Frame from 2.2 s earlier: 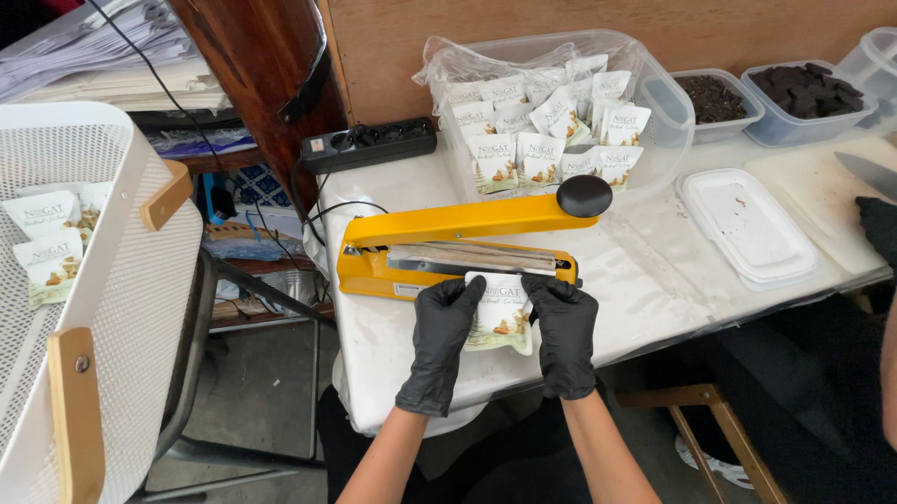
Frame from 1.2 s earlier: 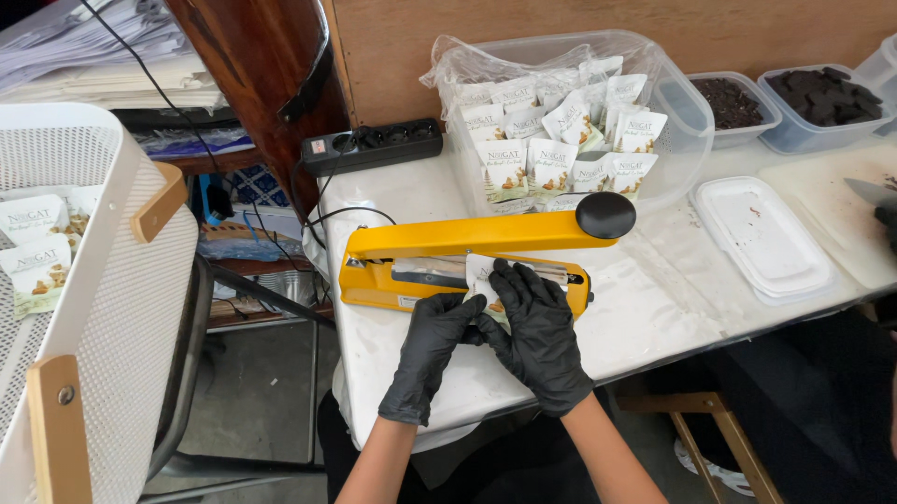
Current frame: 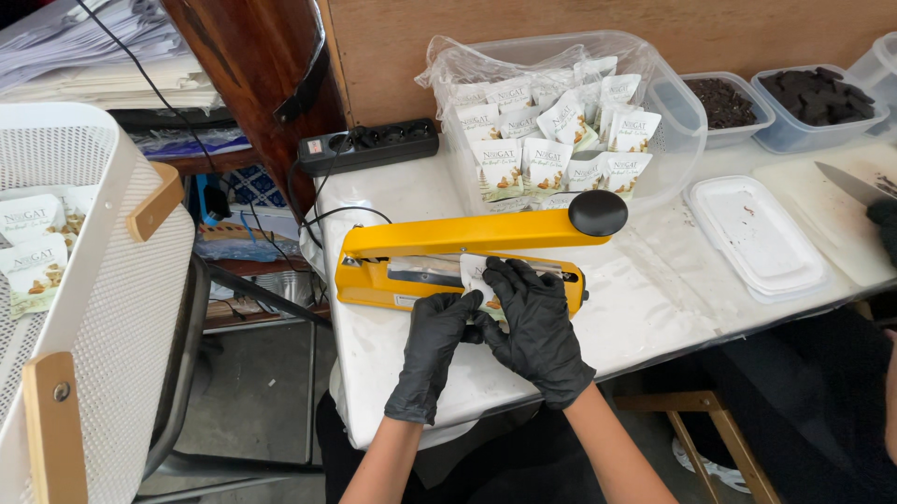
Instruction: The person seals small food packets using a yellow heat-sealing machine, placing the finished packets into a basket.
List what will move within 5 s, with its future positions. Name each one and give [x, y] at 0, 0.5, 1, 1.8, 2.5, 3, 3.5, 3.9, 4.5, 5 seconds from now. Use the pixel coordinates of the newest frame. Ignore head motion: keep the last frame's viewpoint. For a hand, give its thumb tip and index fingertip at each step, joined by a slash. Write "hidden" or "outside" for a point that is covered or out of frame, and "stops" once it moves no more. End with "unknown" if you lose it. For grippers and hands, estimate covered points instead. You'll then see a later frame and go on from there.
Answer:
white nougat packet: [488, 286] [486, 288] [491, 290] [492, 297] [494, 296] stops
yellow heat sealer lever with black knob: [475, 231] [475, 231] [475, 231] [464, 252] stops
left hand: [486, 289]/[482, 307] [483, 289]/[478, 307] [486, 283]/[479, 297] [486, 281]/[480, 298] [488, 284]/[482, 311] [469, 262]/[476, 239] [486, 271]/[478, 242] [486, 275]/[477, 242] stops
right hand: [482, 325]/[484, 269] [480, 325]/[481, 269] [548, 179]/[554, 173] [552, 236]/[556, 219] [551, 236]/[545, 221] stops

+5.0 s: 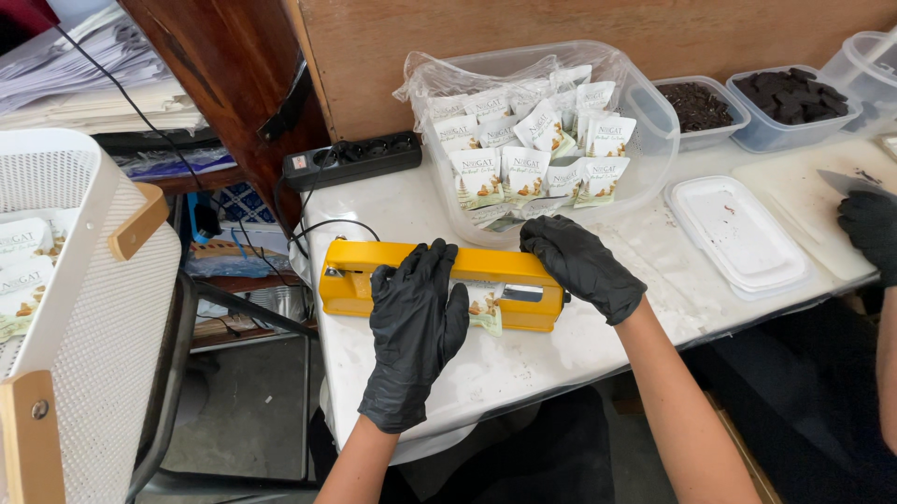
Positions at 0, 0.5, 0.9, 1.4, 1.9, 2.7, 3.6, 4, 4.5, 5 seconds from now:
white nougat packet: [479, 305] [479, 305] [479, 305] [479, 305] [473, 299] [471, 296] [468, 298] [465, 298] [473, 318] [484, 327]
yellow heat sealer lever with black knob: [448, 260] [449, 261] [451, 261] [450, 260] [453, 248] [454, 240] stops
left hand: [463, 287]/[456, 249] [462, 288]/[455, 249] [462, 288]/[455, 248] [462, 289]/[455, 250] [464, 293]/[422, 247] [472, 298]/[418, 278] [468, 303]/[431, 291] [471, 304]/[433, 291] [456, 314]/[435, 285] [460, 315]/[451, 293]
right hand: [533, 243]/[526, 224] [533, 243]/[526, 226] [533, 243]/[525, 225] [533, 244]/[526, 224] [535, 210]/[528, 196] [571, 282]/[570, 284] [476, 269]/[490, 258] [485, 271]/[491, 268] [490, 302]/[494, 293] [495, 305]/[500, 306]

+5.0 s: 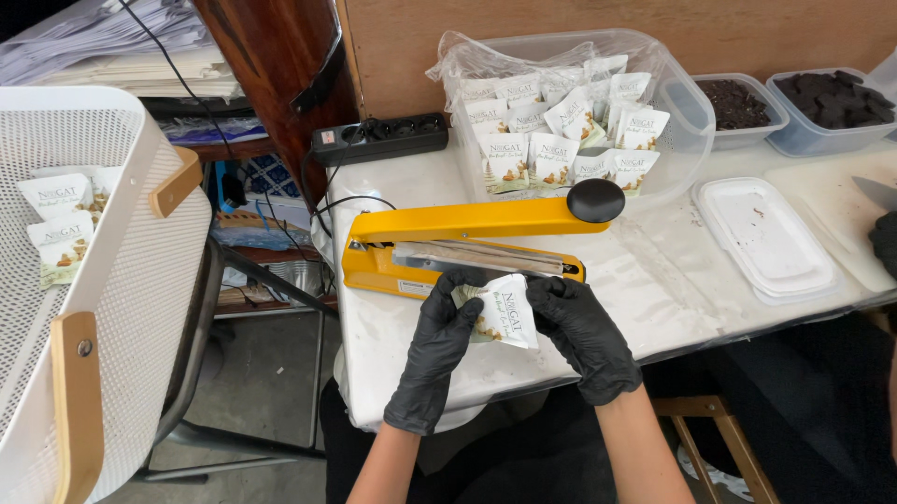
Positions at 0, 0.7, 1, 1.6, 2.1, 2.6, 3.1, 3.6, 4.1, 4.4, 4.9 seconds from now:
white nougat packet: [500, 311] [502, 299] [499, 303] [498, 304] [463, 312] [434, 319] [255, 385] outside [94, 225] [106, 223] [70, 239]
left hand: [477, 297]/[470, 276] [517, 309]/[492, 288] [506, 304]/[497, 304] [493, 300]/[490, 300] [456, 296]/[436, 286] [416, 284]/[410, 285] [229, 330]/[240, 342] outside [116, 205]/[120, 198] [129, 200]/[131, 193] [61, 166]/[43, 153]
right hand: [514, 289]/[519, 291] [507, 284]/[507, 286] [499, 288]/[505, 284] [517, 281]/[502, 286] [482, 296]/[490, 278] [483, 269]/[472, 272] [310, 317]/[321, 308] [9, 207]/[18, 187] [130, 219]/[132, 209] [131, 218]/[128, 211] [117, 216]/[102, 214]

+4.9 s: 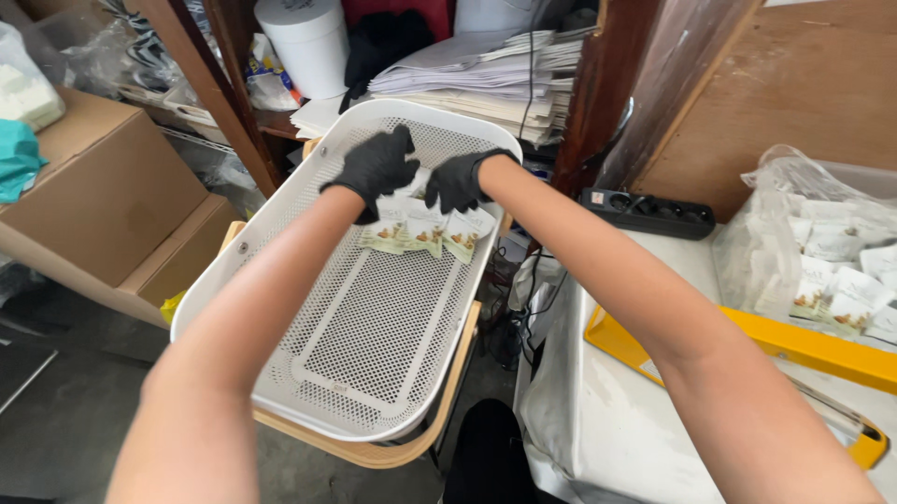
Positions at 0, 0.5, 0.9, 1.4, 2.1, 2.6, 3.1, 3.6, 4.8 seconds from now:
white nougat packet: hidden hidden hidden [833, 321] outside [856, 456] [835, 455] [798, 448] [785, 430]
left hand: [420, 163]/[408, 149] [681, 212]/[674, 191] outside [820, 328]/[828, 299] outside [870, 435]/[854, 430] [849, 422]/[826, 421] [801, 416]/[782, 424] [808, 450]/[780, 416]
right hand: [441, 212]/[426, 205] [631, 242]/[656, 219] outside [837, 331]/[849, 321] outside [831, 439]/[857, 422] [843, 429]/[858, 423] [822, 428]/[840, 435] [834, 423]/[835, 425]

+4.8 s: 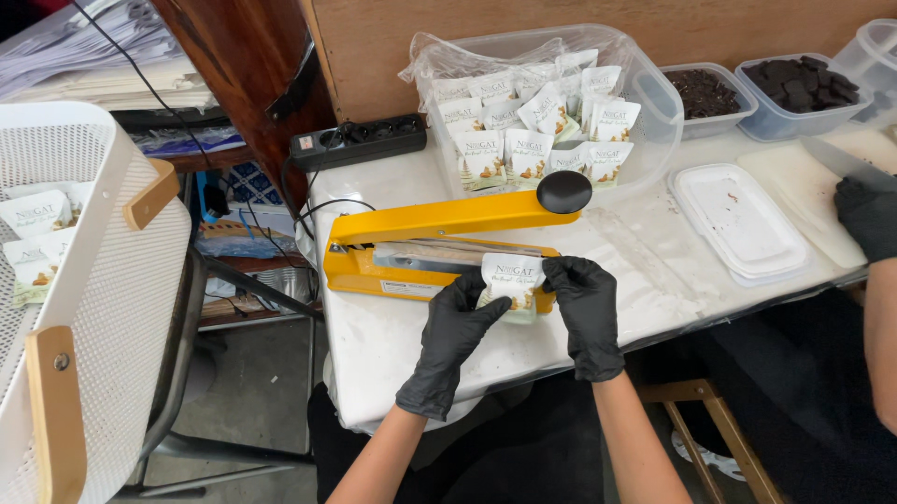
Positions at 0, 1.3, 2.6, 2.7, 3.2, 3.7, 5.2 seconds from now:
white nougat packet: [510, 286] [489, 276] [486, 275] [487, 276] [487, 282] [486, 283] [494, 285]
yellow heat sealer lever with black knob: [454, 216] [454, 216] [454, 216] [454, 216] [448, 238] stops
left hand: [517, 295]/[499, 277] [491, 273]/[475, 281] [482, 277]/[470, 284] [481, 277]/[468, 283] [484, 273]/[469, 279] [484, 273]/[468, 280] [441, 267]/[439, 284]
right hand: [543, 262]/[547, 262] [556, 223]/[558, 209] [615, 251]/[582, 239] [606, 187]/[580, 169] [540, 227]/[538, 213] [542, 236]/[538, 216] [536, 230]/[533, 209]

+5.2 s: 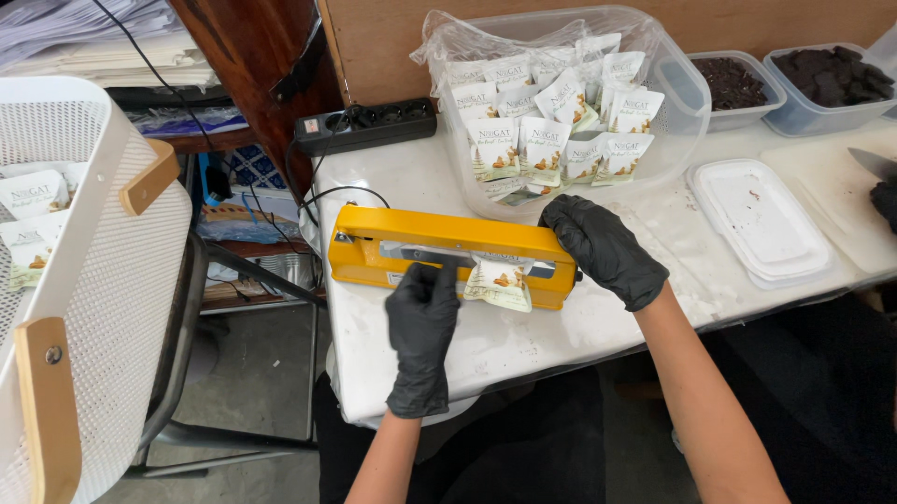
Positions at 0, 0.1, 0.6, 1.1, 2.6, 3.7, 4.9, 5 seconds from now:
yellow heat sealer lever with black knob: [458, 232] [457, 233] [456, 234] [455, 230] [456, 230] [462, 210] stops
left hand: [450, 261]/[448, 278] [442, 257]/[443, 264] [511, 259]/[505, 231] [507, 279]/[502, 230] [506, 282]/[503, 232] [509, 296]/[454, 263] [504, 285]/[465, 266] [502, 289]/[462, 269]
right hand: [550, 224]/[547, 202] [550, 223]/[547, 202] [545, 227]/[542, 202] [541, 224]/[538, 199] [544, 222]/[539, 199] [559, 165]/[549, 167] [527, 251]/[543, 235] [531, 251]/[544, 241]

